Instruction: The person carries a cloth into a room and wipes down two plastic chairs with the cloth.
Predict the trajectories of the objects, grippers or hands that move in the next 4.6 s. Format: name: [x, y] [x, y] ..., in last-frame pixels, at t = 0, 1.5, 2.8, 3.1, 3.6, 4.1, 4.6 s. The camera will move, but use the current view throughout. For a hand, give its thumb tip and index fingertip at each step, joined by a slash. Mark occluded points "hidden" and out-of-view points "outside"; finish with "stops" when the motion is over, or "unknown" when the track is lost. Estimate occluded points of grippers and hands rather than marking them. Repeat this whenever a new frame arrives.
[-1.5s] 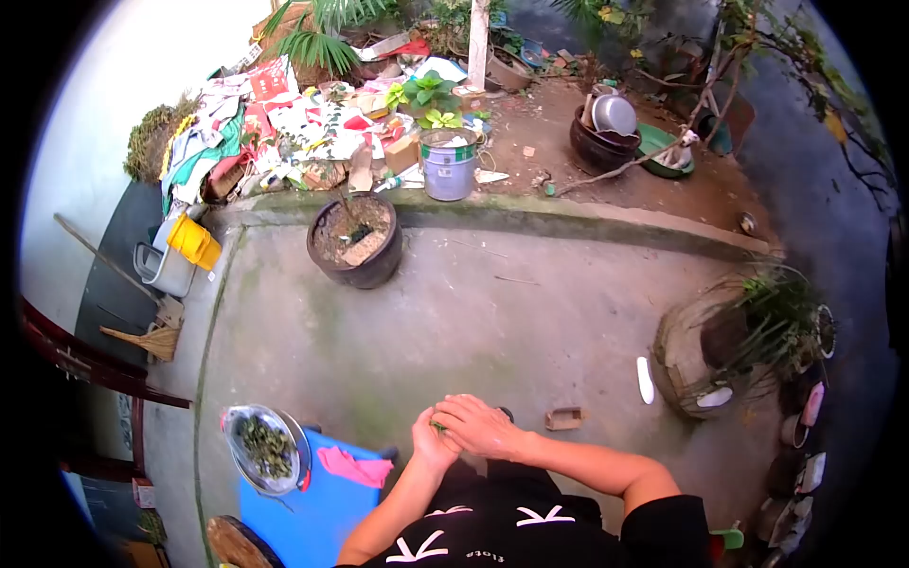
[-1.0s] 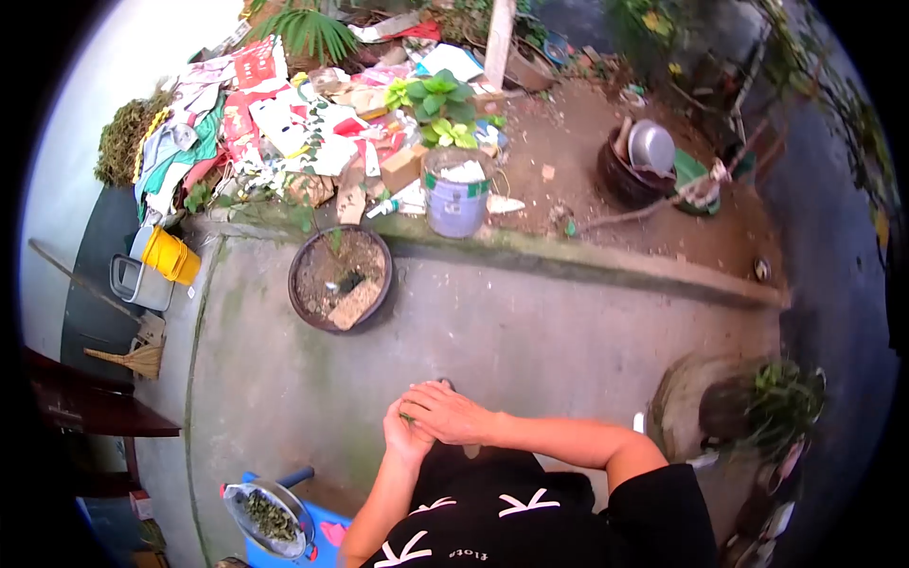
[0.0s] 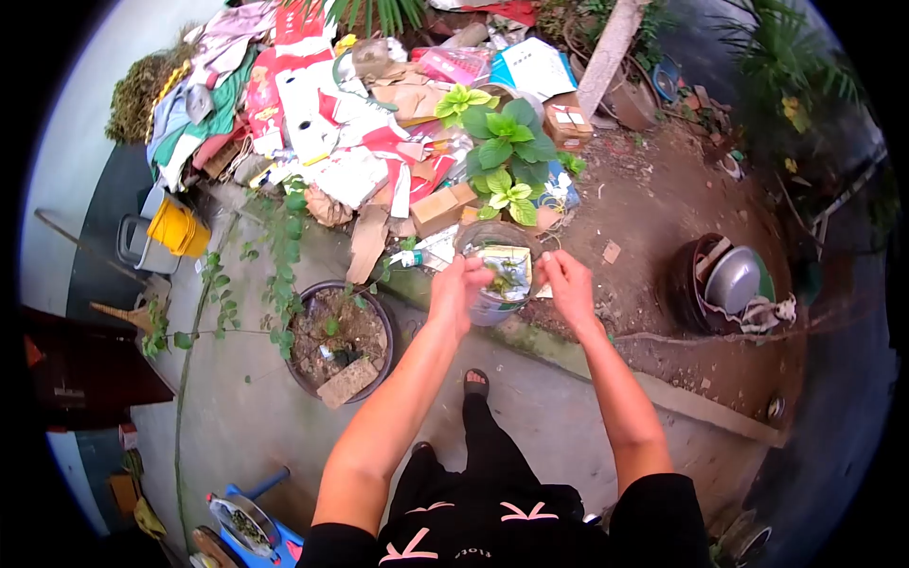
pink cloth: [303, 560] [303, 560] outside outside outside outside outside
left hand: [460, 257]/[474, 259] outside outside outside outside outside outside
right hand: [544, 261]/[541, 260] outside outside outside outside outside outside

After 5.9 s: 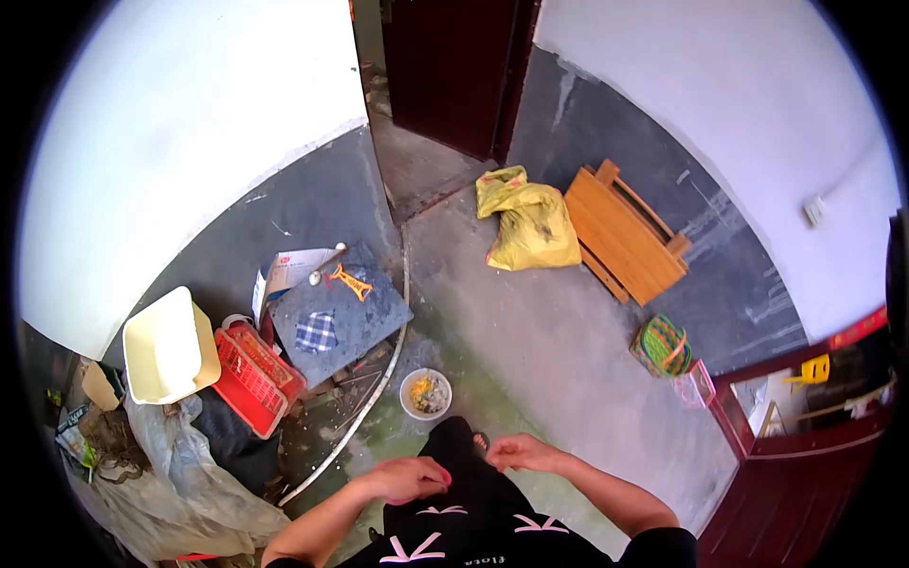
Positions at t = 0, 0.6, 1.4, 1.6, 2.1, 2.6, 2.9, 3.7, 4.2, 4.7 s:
pink cloth: [438, 480] [460, 205] [436, 57] [421, 48] [342, 55] [294, 59] [289, 59] [288, 106] [308, 88] [274, 106]
left hand: [444, 488]/[442, 489] [466, 203]/[455, 186] [422, 56]/[424, 48] [409, 43]/[407, 41] [344, 50]/[335, 57] [287, 55]/[290, 59] [286, 58]/[287, 63] [294, 105]/[292, 99] [307, 89]/[309, 86] [275, 102]/[276, 105]
right hand: [494, 461]/[488, 460] [470, 222]/[460, 204] [434, 60]/[430, 60] [418, 49]/[416, 49] [346, 47]/[342, 56] [295, 59]/[293, 63] [289, 57]/[288, 59] [310, 90]/[312, 91] [317, 91]/[315, 98] [294, 99]/[295, 95]

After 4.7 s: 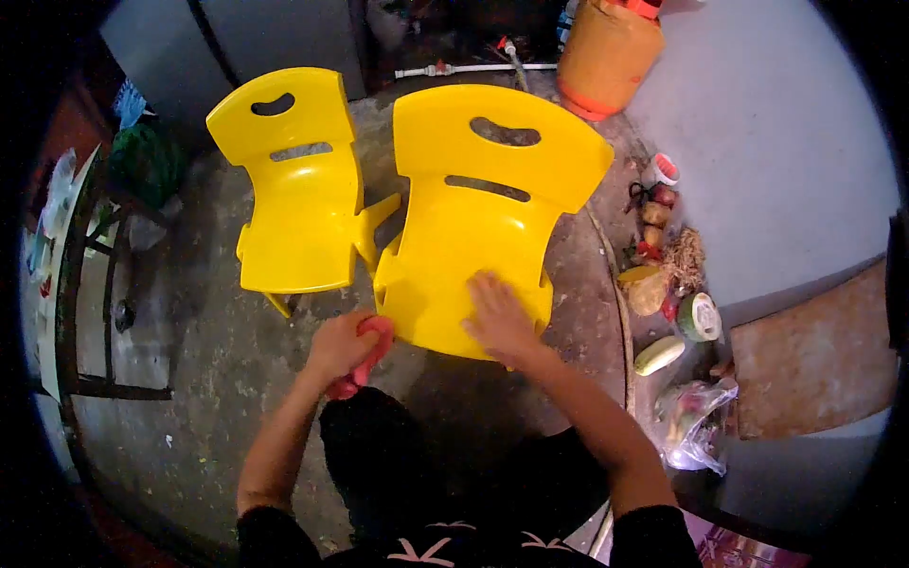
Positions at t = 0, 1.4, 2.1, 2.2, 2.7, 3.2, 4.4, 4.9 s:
pink cloth: [365, 352] [331, 209] [265, 203] [261, 203] [243, 251] [283, 295] [447, 307] [527, 265]
left hand: [374, 334]/[374, 322] [349, 212]/[349, 202] [279, 204]/[280, 194] [272, 196]/[274, 186] [257, 245]/[263, 239] [251, 280]/[267, 267] [393, 286]/[401, 265] [395, 288]/[403, 268]
right hand: [469, 320]/[475, 282] [342, 300]/[333, 267] [342, 305]/[328, 266] [338, 305]/[324, 264] [334, 305]/[324, 266] [297, 270]/[301, 268] [429, 305]/[431, 276] [531, 262]/[528, 253]

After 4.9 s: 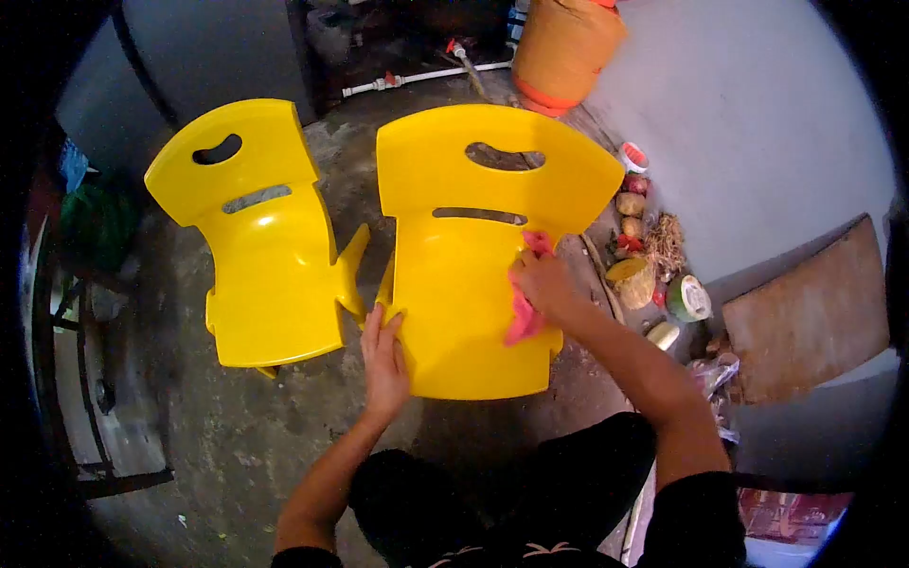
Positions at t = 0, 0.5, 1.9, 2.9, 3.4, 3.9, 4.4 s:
pink cloth: [527, 288] [522, 273] [452, 333] [540, 340] [412, 330] [483, 293] [421, 378]
left hand: [395, 342]/[399, 319] [389, 342]/[372, 313] [437, 359]/[432, 333] [444, 357]/[433, 321] [415, 330]/[397, 291] [516, 326]/[517, 306] [448, 385]/[445, 358]
right hand: [531, 285]/[525, 276] [498, 280]/[498, 254] [428, 318]/[425, 313] [586, 335]/[558, 308] [537, 317]/[534, 296] [544, 304]/[550, 288] [543, 307]/[551, 291]

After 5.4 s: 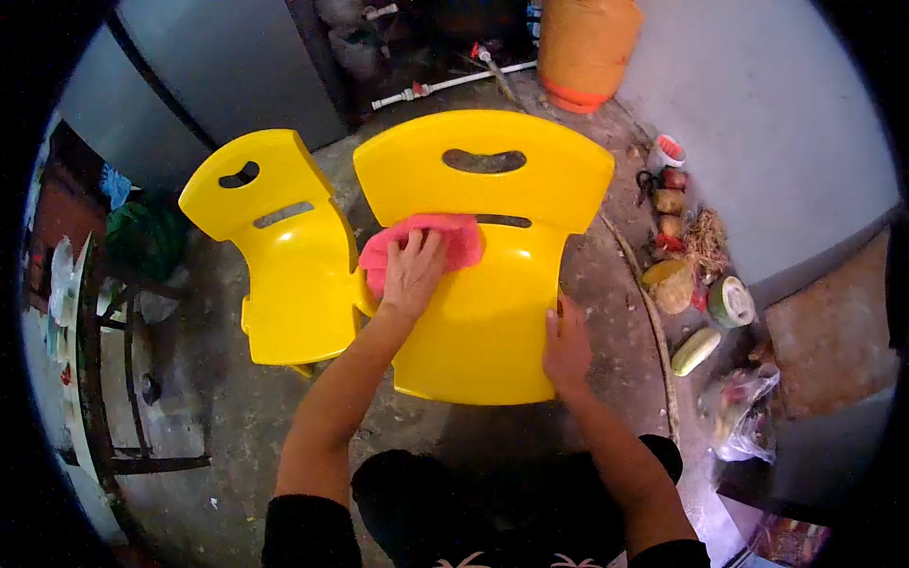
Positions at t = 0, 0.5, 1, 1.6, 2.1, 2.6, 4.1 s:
pink cloth: [423, 247] [511, 343] [534, 312] [424, 366] [604, 341] [561, 304] [499, 369]
left hand: [441, 269]/[439, 247] [525, 329]/[513, 314] [569, 331]/[557, 319] [448, 380]/[449, 354] [491, 354]/[491, 327] [492, 370]/[493, 333] [434, 341]/[464, 322]
right hand: [552, 313]/[564, 295] [572, 313]/[568, 303] [573, 315]/[565, 308] [576, 331]/[562, 332] [581, 354]/[595, 327] [552, 304]/[565, 295] [593, 337]/[542, 310]

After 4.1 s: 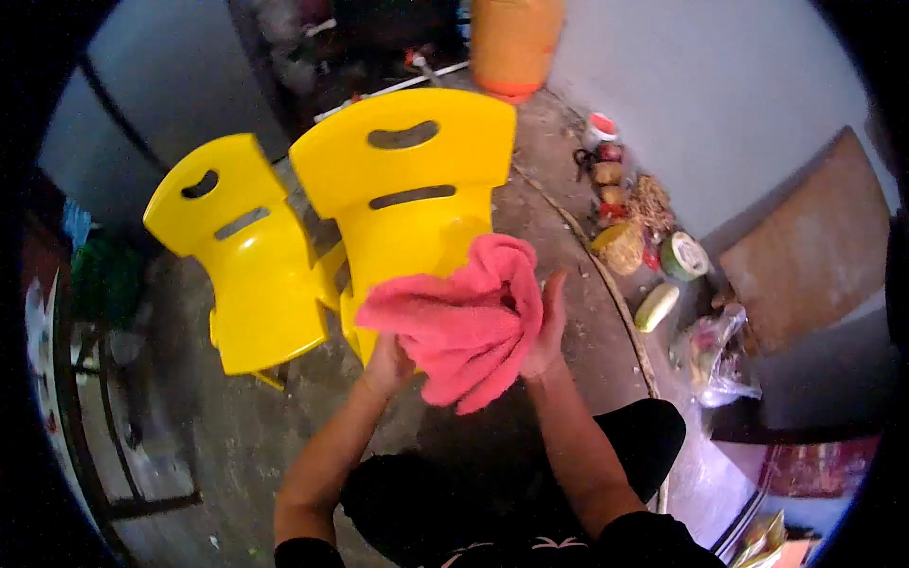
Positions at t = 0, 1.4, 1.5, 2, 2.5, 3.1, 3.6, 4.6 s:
pink cloth: [462, 324] [442, 344] [443, 335] [415, 350] [295, 333] [368, 321] [414, 243] [397, 98]
left hand: [396, 309]/[422, 292] [356, 357]/[370, 332] [402, 349]/[413, 320] [457, 354]/[453, 350] [303, 307]/[308, 314] [407, 344]/[404, 347] [482, 253]/[489, 233] [450, 90]/[447, 68]
right hand: [542, 271]/[491, 258] [534, 295]/[532, 289] [529, 297]/[528, 288] [478, 263]/[494, 240] [495, 244]/[497, 240] [504, 249]/[501, 250] [500, 250]/[500, 252] [513, 152]/[523, 144]

